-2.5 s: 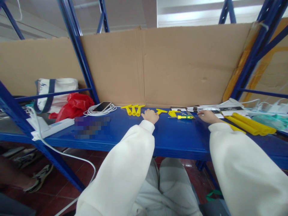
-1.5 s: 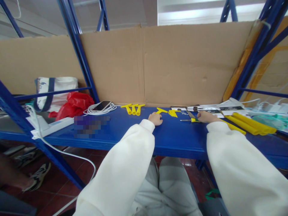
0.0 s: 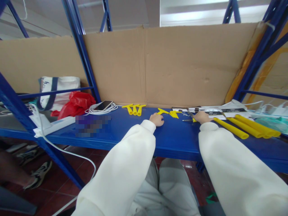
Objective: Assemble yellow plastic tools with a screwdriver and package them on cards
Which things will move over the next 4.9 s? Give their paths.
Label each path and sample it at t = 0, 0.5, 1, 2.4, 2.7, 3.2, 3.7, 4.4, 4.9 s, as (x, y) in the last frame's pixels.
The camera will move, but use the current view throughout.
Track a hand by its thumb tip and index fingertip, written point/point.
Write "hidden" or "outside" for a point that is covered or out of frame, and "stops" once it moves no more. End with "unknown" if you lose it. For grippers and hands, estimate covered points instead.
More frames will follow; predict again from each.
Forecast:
yellow T-shaped scraper handle: (160, 113) (160, 113) (161, 114) (163, 115) (164, 115) (165, 115) (167, 116) stops
metal scraper blade: (192, 115) (186, 108) (183, 109) (177, 108) (173, 110) (175, 110) (177, 111) (178, 113) (183, 114)
left hand: (163, 121)/(164, 119) (158, 120)/(160, 116) (158, 118)/(159, 114) (161, 118)/(163, 115) (163, 117)/(164, 114) (163, 117)/(166, 114) (165, 118)/(168, 114) (166, 119)/(169, 115) (167, 120)/(170, 115)
right hand: (188, 113)/(193, 115) (191, 109)/(191, 110) (188, 110)/(189, 112) (183, 109)/(183, 111) (179, 112)/(179, 114) (178, 115)/(179, 116) (178, 115)/(179, 116) (177, 113)/(179, 114) (179, 113)/(180, 114)

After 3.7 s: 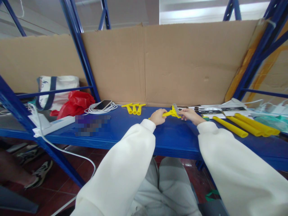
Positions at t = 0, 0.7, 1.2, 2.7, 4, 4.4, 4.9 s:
metal scraper blade: (176, 110) (178, 112) (182, 113) (170, 113) hidden hidden (174, 113)
right hand: (177, 114)/(178, 115) (177, 112)/(179, 113) (178, 112)/(180, 113) (173, 114)/(172, 112) (164, 108)/(169, 112) (168, 110)/(171, 111) (174, 105)/(173, 105)

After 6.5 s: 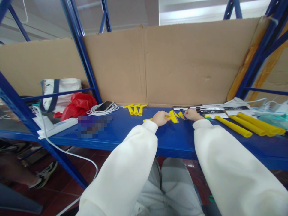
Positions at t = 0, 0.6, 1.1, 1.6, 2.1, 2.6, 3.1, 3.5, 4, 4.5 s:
yellow T-shaped scraper handle: (168, 118) (169, 119) (169, 119) (169, 117) (166, 114) (167, 117) (166, 116) (167, 113) (159, 110) (162, 122)
small yellow clamp plate: (174, 117) (174, 118) (174, 118) (174, 116) (172, 112) (171, 114) (171, 115) (172, 111) (161, 97) (167, 109)
left hand: (169, 120)/(171, 116) (169, 121)/(171, 117) (169, 121)/(172, 117) (169, 118)/(172, 115) (168, 115)/(170, 112) (168, 118)/(169, 111) (167, 118)/(169, 110) (168, 115)/(169, 107) (164, 101)/(164, 100) (169, 116)/(169, 115)
right hand: (183, 115)/(183, 116) (172, 114)/(171, 115) (173, 114)/(171, 114) (171, 110)/(172, 108) (167, 112)/(167, 111) (167, 115)/(165, 114) (167, 115)/(165, 113) (180, 110)/(178, 107) (189, 117)/(185, 114) (190, 116)/(187, 114)

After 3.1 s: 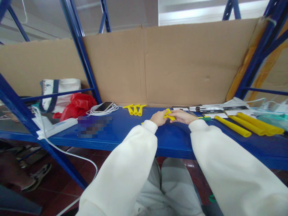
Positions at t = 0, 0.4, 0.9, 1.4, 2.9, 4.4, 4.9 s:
yellow T-shaped scraper handle: (166, 116) (166, 113) (159, 110) (161, 122) stops
green and yellow screwdriver: (203, 118) (203, 118) (203, 118) (203, 118) (203, 118) (203, 118) (192, 119)
small yellow clamp plate: (170, 115) (171, 111) (161, 97) (167, 109) (166, 108) (166, 108) (164, 106)
left hand: (166, 118)/(168, 110) (168, 115)/(168, 107) (163, 101)/(164, 101) (168, 116)/(168, 115) (168, 114)/(169, 113) (169, 114)/(170, 112) (166, 112)/(165, 111)
right hand: (166, 115)/(164, 113) (179, 110)/(178, 107) (188, 117)/(185, 114) (190, 116)/(186, 114) (170, 112)/(171, 109) (169, 112)/(171, 108) (183, 115)/(183, 114)

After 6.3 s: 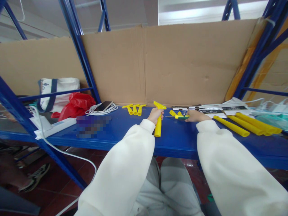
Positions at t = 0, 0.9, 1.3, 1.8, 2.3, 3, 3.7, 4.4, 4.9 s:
green and yellow screwdriver: (179, 113) (178, 102) (178, 102) (178, 102) (178, 102) (178, 102) (178, 104) (177, 103) (176, 101)

